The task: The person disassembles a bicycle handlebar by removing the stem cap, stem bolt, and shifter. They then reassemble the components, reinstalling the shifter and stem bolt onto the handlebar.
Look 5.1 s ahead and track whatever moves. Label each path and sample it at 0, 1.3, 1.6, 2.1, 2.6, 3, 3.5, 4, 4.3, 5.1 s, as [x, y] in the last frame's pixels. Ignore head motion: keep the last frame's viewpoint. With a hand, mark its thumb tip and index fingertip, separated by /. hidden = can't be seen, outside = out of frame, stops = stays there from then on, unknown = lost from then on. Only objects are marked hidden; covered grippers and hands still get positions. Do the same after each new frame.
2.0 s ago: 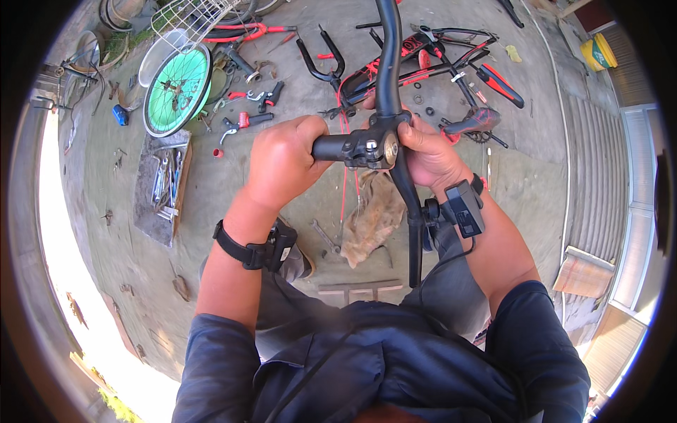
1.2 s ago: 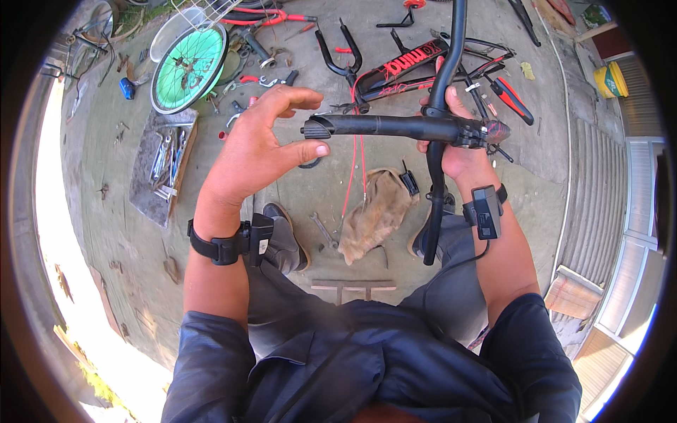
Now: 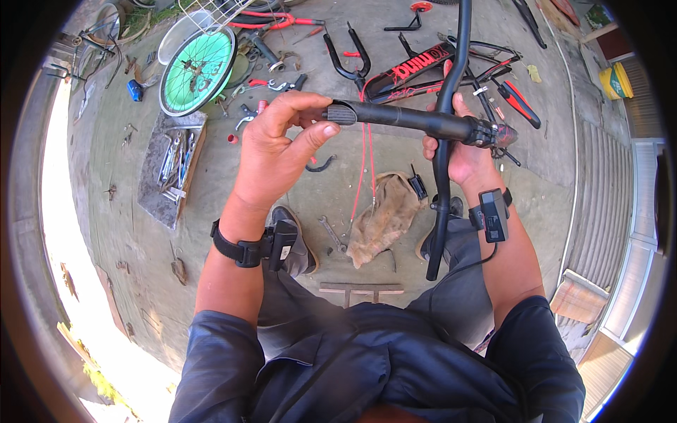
black handlebar with stem: [444, 125] [429, 123] [425, 120] [392, 118] [380, 113] [379, 113] [382, 113] [363, 105] [361, 105] [354, 100]
long silver stem bolt: hidden hidden hidden [411, 127] [404, 121] [406, 119] [408, 112] [401, 120] [402, 125] [389, 125]
ribbed grey stem wedge nut: [341, 114] [301, 94] [303, 81] [272, 92] [255, 94] [255, 93] [257, 92] [258, 71] [263, 68] [263, 47]
left hand: [335, 131]/[325, 104] [327, 99]/[307, 72] [310, 91]/[308, 64] [307, 95]/[314, 90] [294, 92]/[302, 85] [292, 91]/[298, 87] [296, 90]/[304, 82] [315, 80]/[302, 73] [321, 80]/[304, 70] [318, 71]/[246, 37]
right hand: [462, 94]/[432, 109] [449, 97]/[416, 110] [444, 101]/[411, 114] [431, 103]/[415, 105] [410, 127]/[409, 117] [406, 133]/[409, 110] [407, 121]/[412, 106] [404, 124]/[393, 115] [402, 124]/[392, 118] [397, 127]/[389, 125]

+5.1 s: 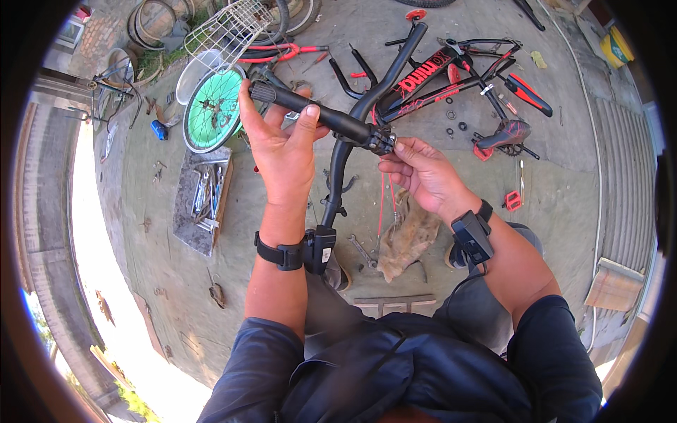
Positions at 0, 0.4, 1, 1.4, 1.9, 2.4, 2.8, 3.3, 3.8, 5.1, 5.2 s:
black handlebar with stem: [351, 127] [356, 131] [368, 129] [369, 130] [375, 131] [376, 130] [375, 132] [376, 134] [372, 137] [366, 142] [367, 142]
long silver stem bolt: [392, 143] [388, 141] [388, 133] [391, 134] [397, 131] [397, 132] [398, 136] [405, 142] [407, 148] [408, 157] [409, 155]
ribbed grey stem wedge nut: [263, 92] [251, 97] [257, 108] [262, 110] [265, 110] [266, 110] [263, 108] [267, 105] stops
left hand: [314, 107]/[248, 84] [297, 106]/[245, 90] [287, 108]/[260, 100] [289, 110]/[265, 101] [294, 110]/[269, 100] [295, 109]/[268, 101] [300, 109]/[265, 98] [306, 110]/[264, 98] [305, 111]/[260, 98] [313, 115]/[262, 93] [315, 115]/[268, 93]
right hand: [400, 144]/[393, 143] [393, 146]/[391, 141] [390, 144]/[391, 126] [391, 150]/[392, 120] [392, 145]/[396, 123] [395, 143]/[400, 126] [406, 134]/[400, 147] [410, 145]/[408, 151] [414, 141]/[404, 162] [414, 147]/[403, 164] [412, 154]/[403, 166]

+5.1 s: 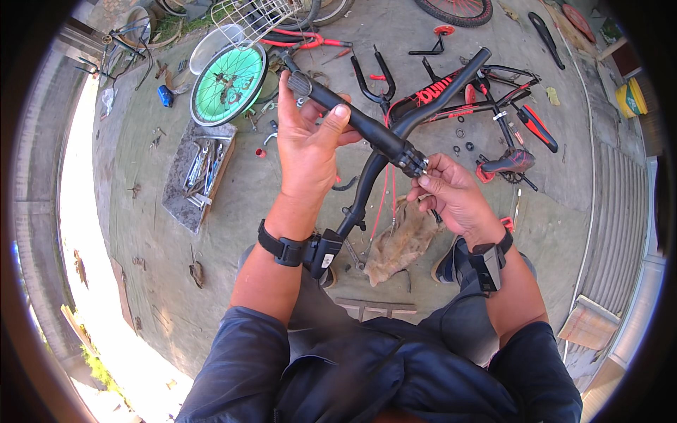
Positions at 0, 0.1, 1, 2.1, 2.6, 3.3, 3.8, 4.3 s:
left hand: [343, 107]/[292, 75] [345, 108]/[298, 76] [335, 107]/[316, 84] [343, 106]/[327, 87] [340, 107]/[323, 89] [332, 107]/[316, 83] [333, 108]/[319, 83] [348, 110]/[322, 79]
right hand: [432, 159]/[417, 173] [429, 165]/[417, 175] [425, 166]/[412, 182] [424, 169]/[411, 179] [433, 159]/[416, 176] [421, 172]/[411, 182] [419, 177]/[414, 182] [425, 173]/[412, 184]

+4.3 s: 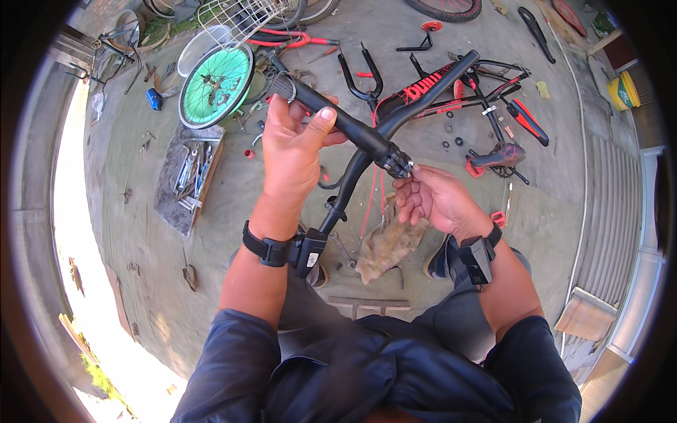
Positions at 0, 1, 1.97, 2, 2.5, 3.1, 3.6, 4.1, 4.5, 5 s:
black handlebar with stem: [376, 144] [369, 144] [332, 122] [330, 122] [327, 135] [336, 181] [337, 188] [341, 189] [344, 188] [350, 192]
long silver stem bolt: [410, 168] [412, 170] [409, 151] [408, 149] [431, 123] [429, 112] [419, 117] [412, 126] [415, 117] [426, 106]
ribbed grey stem wedge nut: [281, 88] [278, 104] [223, 107] [221, 109] [239, 120] [285, 178] [311, 194] [324, 186] hidden hidden
left hand: [331, 108]/[305, 78] [333, 109]/[304, 75] [273, 100]/[261, 90] [269, 100]/[258, 90] [279, 116]/[270, 107] [315, 178]/[291, 164] [333, 193]/[317, 181] [345, 198]/[337, 188] [362, 209]/[358, 195] [351, 204]/[348, 197]
right hand: [412, 169]/[399, 181] [416, 176]/[400, 183] [465, 173]/[458, 181] [466, 173]/[459, 181] [481, 163]/[470, 168] [480, 158]/[470, 162] [480, 162]/[464, 164] [474, 166]/[461, 169] [474, 163]/[461, 167] [479, 159]/[465, 164]

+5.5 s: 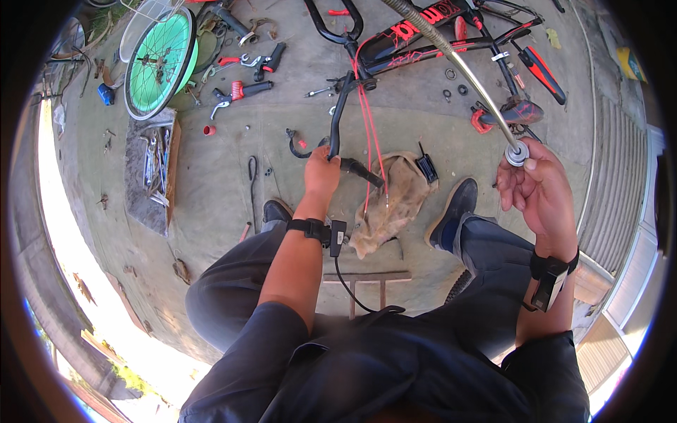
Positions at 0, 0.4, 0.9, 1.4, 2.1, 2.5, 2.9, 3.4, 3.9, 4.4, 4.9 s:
black handlebar with stem: [334, 161] [348, 164] stops
long silver stem bolt: [460, 66] [481, 63] [541, 46] [557, 42] [564, 54] [570, 56] [543, 48] [509, 18] [463, 16] [489, 31] [519, 37]
ribbed grey stem wedge nut: hidden hidden hidden hidden hidden [329, 102] [322, 81] [403, 119] [452, 220] [454, 215] [478, 199]
silver oval washer: [332, 110] [332, 110] [332, 110] hidden hidden hidden [313, 86] [375, 127] [423, 224] stops
left hand: [334, 158]/[325, 149] [339, 152]/[329, 146] [332, 122]/[326, 116] [335, 123]/[331, 117] [334, 104]/[326, 97] [331, 106]/[322, 100] [328, 86]/[315, 80] [398, 147]/[386, 110] [438, 236]/[446, 213] [451, 238]/[438, 211] [435, 237]/[440, 212]
right hand: [528, 155]/[508, 160] [537, 152]/[518, 154] [548, 126]/[530, 136] [553, 113]/[533, 125] [557, 114]/[537, 126] [561, 112]/[541, 121] [553, 112]/[531, 110] [520, 115]/[492, 111] [480, 156]/[446, 152] [491, 156]/[456, 151] [513, 139]/[481, 134]

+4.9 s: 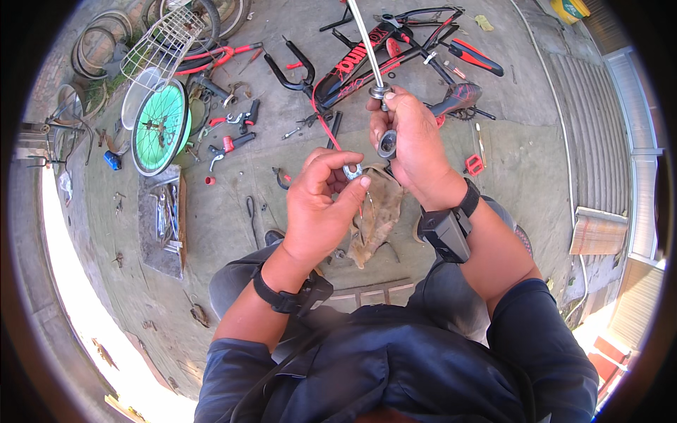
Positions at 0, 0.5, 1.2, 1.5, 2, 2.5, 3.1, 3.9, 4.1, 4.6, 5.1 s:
long silver stem bolt: [363, 34] [350, 41] [326, 50] [324, 52] [327, 58] [360, 54] [366, 54] [315, 123] [326, 122] [319, 135] [321, 143]
ribbed grey stem wedge nut: [387, 144] [383, 149] [369, 165] [370, 167] [369, 172] [373, 160] [362, 159] [235, 152] [221, 156] [230, 161] [239, 164]
silver oval washer: [352, 170] [347, 162] [366, 168] [369, 170] [369, 174] [373, 159] [362, 158] [235, 151] [222, 156] [231, 161] [240, 164]
left hand: [367, 182]/[360, 159] [358, 180]/[343, 142] [374, 191]/[369, 147] [377, 194]/[370, 152] [372, 199]/[365, 152] [374, 186]/[352, 163] [364, 178]/[349, 155] [232, 166]/[223, 144] [221, 172]/[210, 150] [228, 177]/[216, 153] [234, 181]/[224, 156]
right hand: [388, 94]/[371, 102] [379, 102]/[361, 112] [368, 117]/[350, 127] [365, 119]/[349, 134] [365, 123]/[348, 138] [374, 112]/[355, 127] [375, 115]/[359, 125] [414, 127]/[411, 135] [420, 125]/[415, 133] [414, 128]/[411, 133] [410, 133]/[409, 136]

